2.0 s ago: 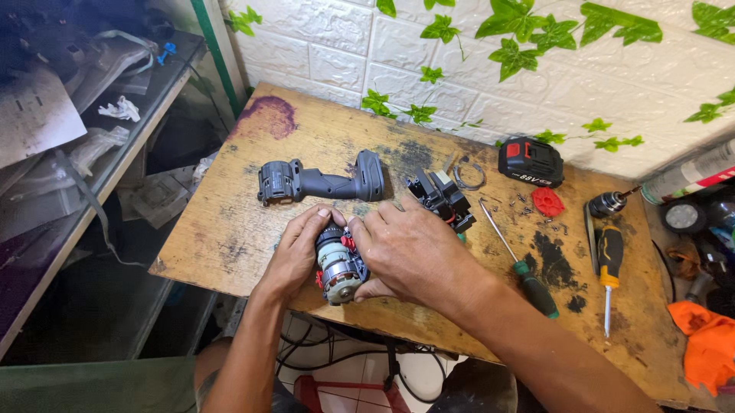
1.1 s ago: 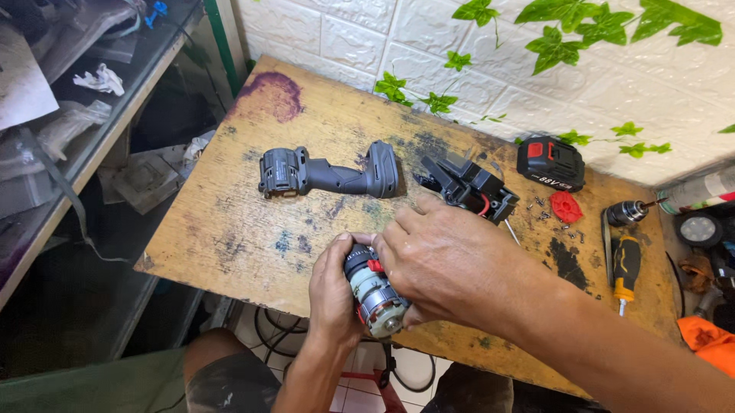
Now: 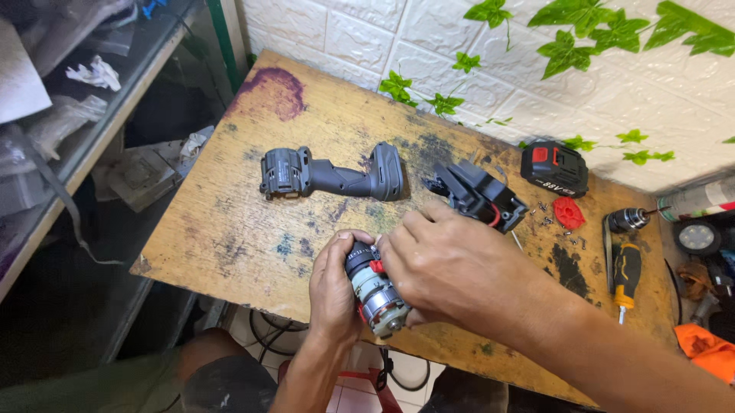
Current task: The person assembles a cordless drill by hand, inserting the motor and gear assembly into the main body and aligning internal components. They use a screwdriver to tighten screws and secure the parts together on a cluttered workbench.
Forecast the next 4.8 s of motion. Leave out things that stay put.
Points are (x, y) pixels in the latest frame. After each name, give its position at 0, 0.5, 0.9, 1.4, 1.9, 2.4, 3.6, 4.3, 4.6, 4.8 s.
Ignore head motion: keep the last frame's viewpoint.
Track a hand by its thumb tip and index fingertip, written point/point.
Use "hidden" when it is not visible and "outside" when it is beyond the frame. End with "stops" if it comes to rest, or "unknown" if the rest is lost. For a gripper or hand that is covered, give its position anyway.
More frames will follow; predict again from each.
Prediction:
drill motor and gearbox assembly: (374, 288) (382, 282) (381, 281) (374, 266) (371, 265) (369, 265) (372, 267) (383, 264) stops
left hand: (348, 238)/(366, 244) (348, 226)/(362, 254) (344, 225)/(363, 247) (394, 234)/(374, 236) (356, 288)/(374, 233) (353, 282)/(371, 221) (353, 277)/(379, 229) (366, 281)/(381, 227) (366, 278)/(380, 222) (368, 279)/(383, 215)
right hand: (398, 270)/(403, 256) (400, 250)/(388, 241) (399, 250)/(388, 242) (407, 290)/(392, 233) (409, 295)/(381, 225) (410, 272)/(377, 221) (383, 318)/(410, 276) (402, 306)/(423, 273) (406, 305)/(426, 269) (408, 304)/(428, 264)

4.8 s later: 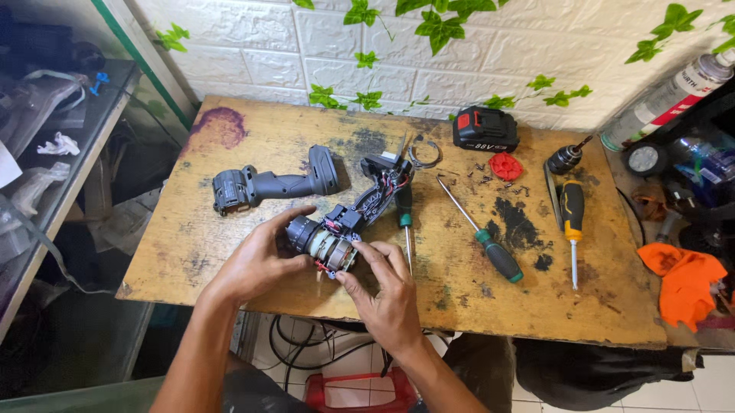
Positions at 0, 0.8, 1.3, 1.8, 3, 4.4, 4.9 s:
drill motor and gearbox assembly: (322, 243) (347, 216) (335, 207) stops
drill housing half with wiring and red switches: (366, 206) (363, 222) stops
left hand: (309, 263)/(317, 207) (317, 204)/(332, 188) (305, 189)/(329, 221) (312, 202)/(325, 197) (322, 182)/(326, 201) (320, 188)/(339, 190) (320, 189)/(337, 193)
right hand: (342, 275)/(357, 238) (387, 222)/(383, 202) (352, 204)/(350, 170) (344, 173)/(350, 155) (341, 207)/(344, 170) (341, 197)/(343, 163) (412, 195)/(414, 170)

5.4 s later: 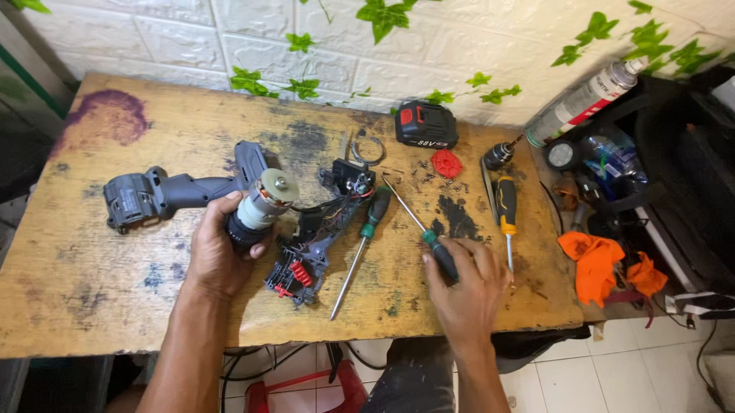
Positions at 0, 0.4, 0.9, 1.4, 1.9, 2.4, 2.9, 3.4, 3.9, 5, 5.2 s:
drill motor and gearbox assembly: (261, 206) (260, 206) (270, 210) (267, 208) (271, 208) (271, 211) (271, 214) (269, 215) (268, 218) (260, 232) (260, 232)
green and black screwdriver: (427, 234) (440, 226) (502, 176) (332, 173) (305, 184) (302, 191) (337, 211) (343, 210) (335, 211) (405, 276) (408, 268)
left hand: (238, 197)/(254, 202) (237, 198)/(255, 205) (244, 203)/(268, 205) (237, 203)/(267, 206) (240, 202)/(267, 207) (238, 207)/(266, 210) (240, 208)/(264, 212) (240, 210)/(263, 211) (234, 210)/(259, 211) (235, 212)/(255, 217) (235, 210)/(256, 217)
right hand: (427, 256)/(440, 239) (448, 246)/(466, 233) (561, 189)/(565, 187) (402, 168)/(345, 151) (366, 187)/(322, 166) (364, 199)/(319, 171) (413, 233)/(355, 194) (418, 227)/(358, 194) (408, 226)/(348, 196) (389, 288)/(424, 309) (424, 285)/(428, 302)

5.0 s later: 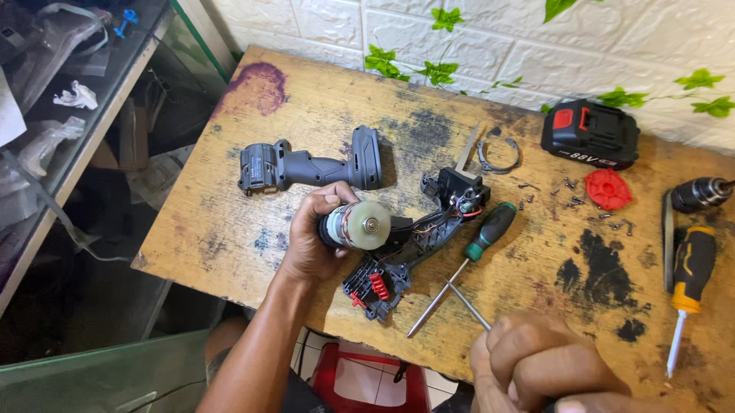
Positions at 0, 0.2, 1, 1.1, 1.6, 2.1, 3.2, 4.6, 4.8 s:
green and black screwdriver: (505, 344) (512, 341) (533, 343) (535, 343) (540, 343) (545, 344) (550, 342) (526, 268) (531, 266)
right hand: (479, 353)/(522, 400) (531, 383)/(531, 396) (528, 395)/(559, 409) (526, 396)/(562, 412) (532, 395)/(565, 412) (552, 401)/(563, 410) (547, 363)/outside (486, 303)/(474, 268) (489, 307)/(481, 270)

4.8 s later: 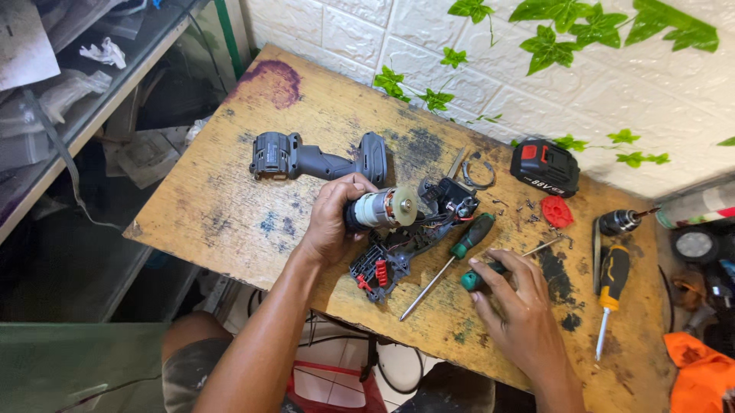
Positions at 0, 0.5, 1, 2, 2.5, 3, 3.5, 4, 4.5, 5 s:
drill motor and gearbox assembly: (381, 209) (383, 210) (373, 207) (373, 198) (374, 200) (373, 198) (374, 202) (374, 197) stops
left hand: (360, 191)/(375, 199) (363, 193)/(374, 198) (354, 180)/(368, 181) (375, 230)/(357, 209) (363, 211)/(351, 190) (365, 218)/(353, 205) (369, 211)/(355, 205) (382, 210)/(360, 207) (375, 210)/(355, 202) (369, 204)/(355, 191)
right hand: (475, 294)/(473, 261) (458, 294)/(482, 254) (384, 208)/(373, 186) (371, 186)/(375, 182) (373, 185)/(376, 185) (371, 188)/(374, 185) (381, 192)/(378, 194) (373, 173)/(379, 182) (377, 171)/(380, 178) (385, 171)/(384, 175)

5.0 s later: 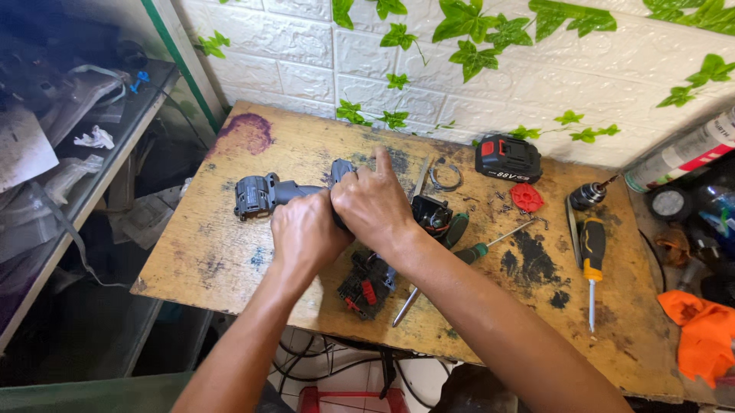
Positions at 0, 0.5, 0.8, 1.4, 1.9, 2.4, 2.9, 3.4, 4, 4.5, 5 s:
drill motor and gearbox assembly: (345, 213) (342, 215) (351, 213) (347, 222) (344, 219) (346, 225) (346, 223) (351, 222) (366, 223) (372, 223) (375, 222)
left hand: (342, 223)/(329, 214) (341, 232)/(330, 226) (334, 214)/(332, 209) (357, 247)/(341, 197) (341, 246)/(325, 204) (347, 250)/(328, 212) (349, 245)/(326, 210) (359, 252)/(338, 224) (371, 252)/(340, 235) (361, 229)/(343, 230) (360, 253)/(343, 214)
right hand: (349, 191)/(350, 195) (345, 194)/(347, 198) (353, 196)/(354, 200) (356, 203)/(353, 203) (350, 235)/(342, 208) (355, 239)/(349, 219) (359, 222)/(345, 202) (353, 198)/(351, 203) (362, 195)/(367, 203) (373, 192)/(376, 206) (381, 191)/(382, 204)

